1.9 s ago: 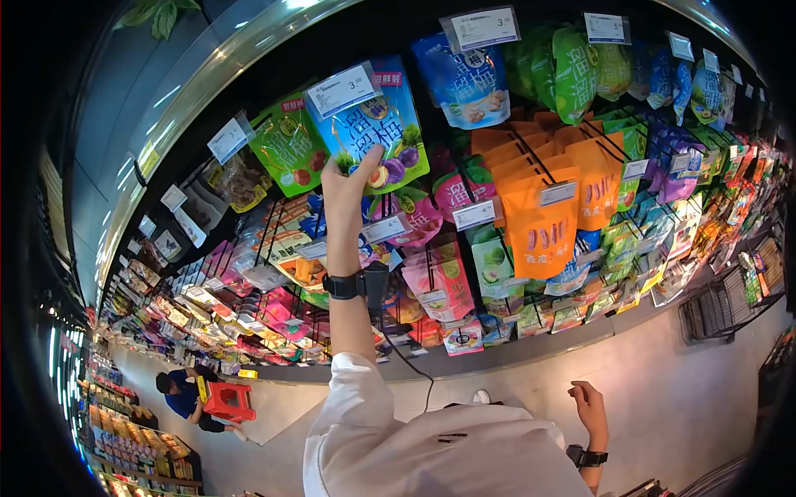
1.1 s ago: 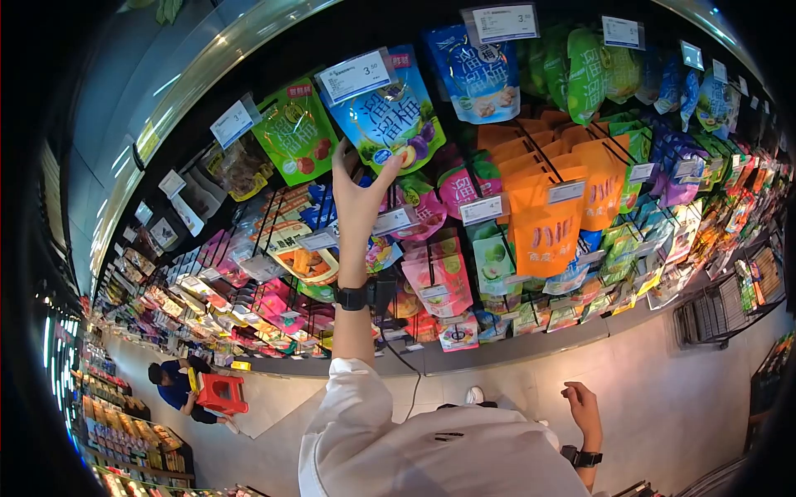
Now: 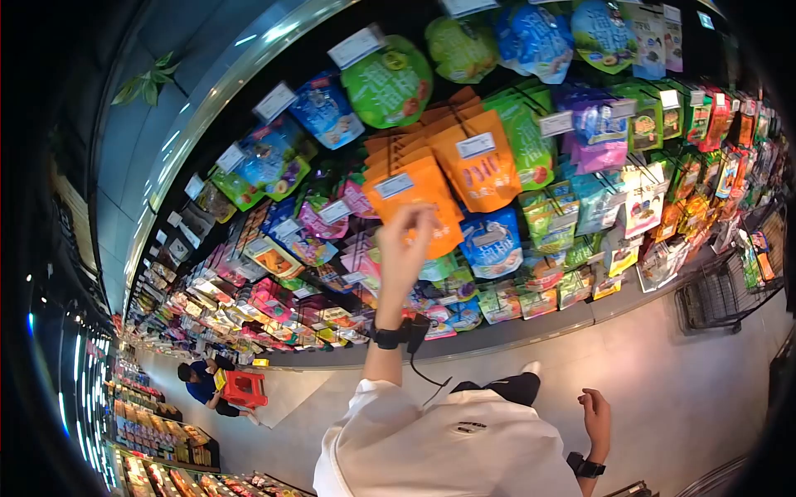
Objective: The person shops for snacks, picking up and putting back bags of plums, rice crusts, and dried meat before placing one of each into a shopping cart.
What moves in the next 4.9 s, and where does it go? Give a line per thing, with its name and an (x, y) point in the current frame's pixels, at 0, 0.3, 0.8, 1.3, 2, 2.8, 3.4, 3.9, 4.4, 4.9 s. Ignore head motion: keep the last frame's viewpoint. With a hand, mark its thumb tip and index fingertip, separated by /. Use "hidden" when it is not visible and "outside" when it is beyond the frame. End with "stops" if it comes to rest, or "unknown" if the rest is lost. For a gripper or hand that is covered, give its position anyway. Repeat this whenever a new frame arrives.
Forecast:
round blue-green plum pouch: hidden hidden hidden (759, 274) (759, 274) (758, 272) (766, 260) (785, 244) (776, 322) (746, 310)
left hand: (427, 215)/(431, 211) (625, 254)/(625, 251) (748, 302)/(746, 301) (759, 268)/(754, 266) (759, 246)/(754, 252) (780, 309)/(774, 320) (775, 325)/(768, 332) (772, 340)/(765, 343) (779, 331)/(772, 337) (752, 314)/(745, 325)
right hand: (588, 394)/(584, 392) (649, 392)/(646, 387) (734, 403)/(730, 403) unknown

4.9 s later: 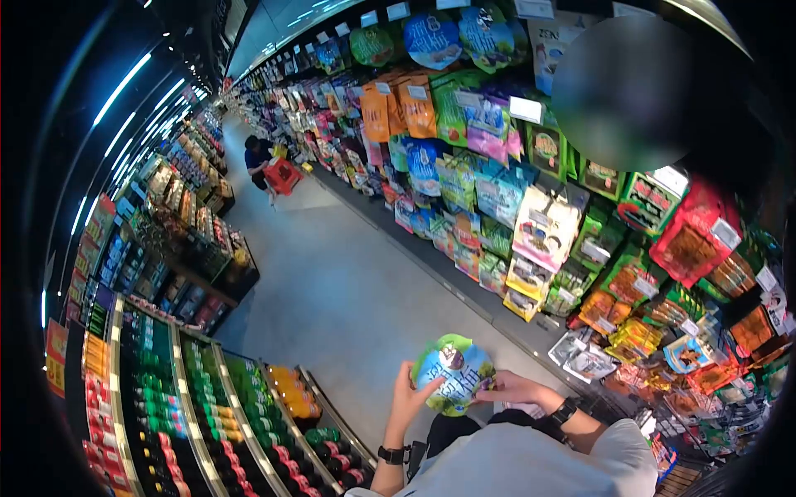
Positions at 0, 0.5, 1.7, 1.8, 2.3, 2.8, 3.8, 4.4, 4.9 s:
round blue-green plum pouch: (453, 374) (355, 297) (346, 174) (348, 166) (353, 146) (349, 138) (345, 121) (320, 64) (322, 59)
left hand: (443, 378)/(427, 370) (346, 298)/(340, 291) (336, 171)/(339, 173) (341, 162)/(344, 165) (341, 137)/(349, 134) (349, 135)/(358, 135) (336, 116)/(341, 107) (306, 68)/(308, 63) (312, 62)/(311, 58)
right hand: (478, 397)/(469, 391) (373, 317)/(372, 309) (355, 186)/(355, 190) (355, 180)/(355, 181) (359, 165)/(361, 164) (334, 143)/(339, 144) (337, 149)/(343, 148) (354, 150)/(355, 152) (360, 148)/(362, 151)

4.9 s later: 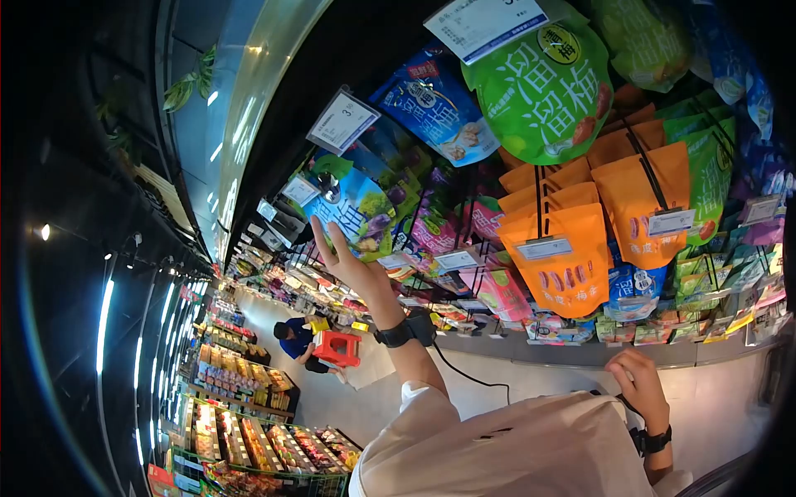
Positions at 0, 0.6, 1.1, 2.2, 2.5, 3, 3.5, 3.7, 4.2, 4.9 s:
round blue-green plum pouch: (346, 205) (357, 193) (358, 188) (546, 401) (566, 446) (538, 472) (445, 445) (439, 443) (468, 460) (638, 485)
left hand: (330, 226)/(314, 216) (346, 208)/(326, 200) (350, 202)/(329, 193) (539, 405)/(556, 379) (544, 456)/(569, 407) (515, 488)/(536, 469) (429, 453)/(442, 440) (427, 448)/(439, 437) (453, 460)/(471, 455) (625, 490)/(637, 475)
right hand: (613, 368)/(615, 369) (621, 375)/(624, 375) (632, 383)/(634, 384) (577, 433)/(589, 410) (579, 468)/(582, 462) (556, 480)/(561, 466) (465, 456)/(472, 441) (458, 456)/(465, 444) (478, 477)/(488, 471) outside

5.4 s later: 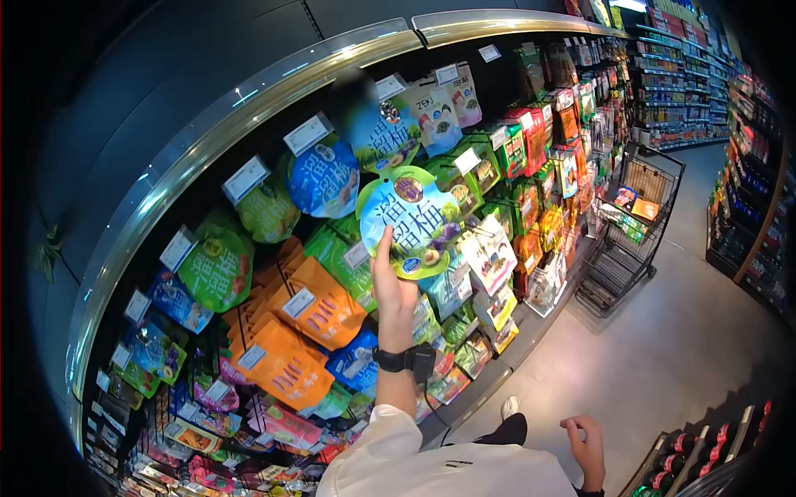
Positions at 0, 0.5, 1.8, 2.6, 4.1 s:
round blue-green plum pouch: (408, 221) (406, 136) (391, 137) (373, 148) hidden
left hand: (384, 230)/(390, 219) (381, 146)/(386, 138) (386, 129)/(381, 134) (363, 142)/(367, 146) (597, 234)/(598, 235)
right hand: (570, 421)/(565, 423) (574, 319)/(572, 324) (571, 238)/(571, 240) (575, 235)/(574, 238) (672, 268)/(667, 272)

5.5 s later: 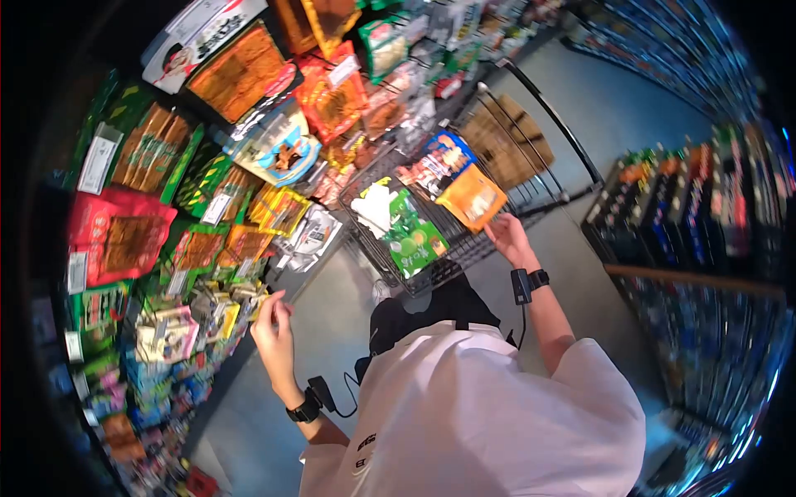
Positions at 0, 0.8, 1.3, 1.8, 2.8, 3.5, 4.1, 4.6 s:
orange-red snack bag: (473, 198) (466, 189) (475, 264) outside outside outside outside outside
left hand: (279, 303)/(283, 295) (384, 422)/(378, 412) (441, 451)/(433, 446) (436, 493)/(430, 468) outside outside outside outside
right hand: (498, 214)/(489, 213) (476, 189)/(477, 194) (496, 269)/(497, 272) (471, 488)/(469, 489) outside outside outside outside/(195, 496)

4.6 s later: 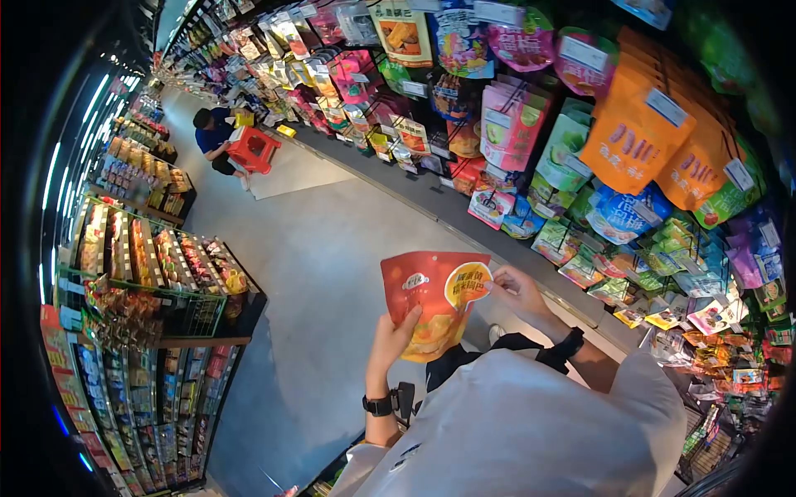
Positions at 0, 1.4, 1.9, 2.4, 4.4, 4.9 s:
orange-red snack bag: (432, 303) (406, 177) (429, 171) (436, 168) hidden hidden
left hand: (419, 310)/(417, 314) (403, 169)/(402, 172) (423, 164)/(426, 167) (429, 162)/(433, 163) (439, 179)/(434, 179) (523, 267)/(518, 266)
right hand: (487, 286)/(489, 283) (461, 255)/(457, 254) (411, 235)/(407, 237) (396, 241)/(393, 243) (385, 302)/(384, 297) (439, 424)/(441, 418)

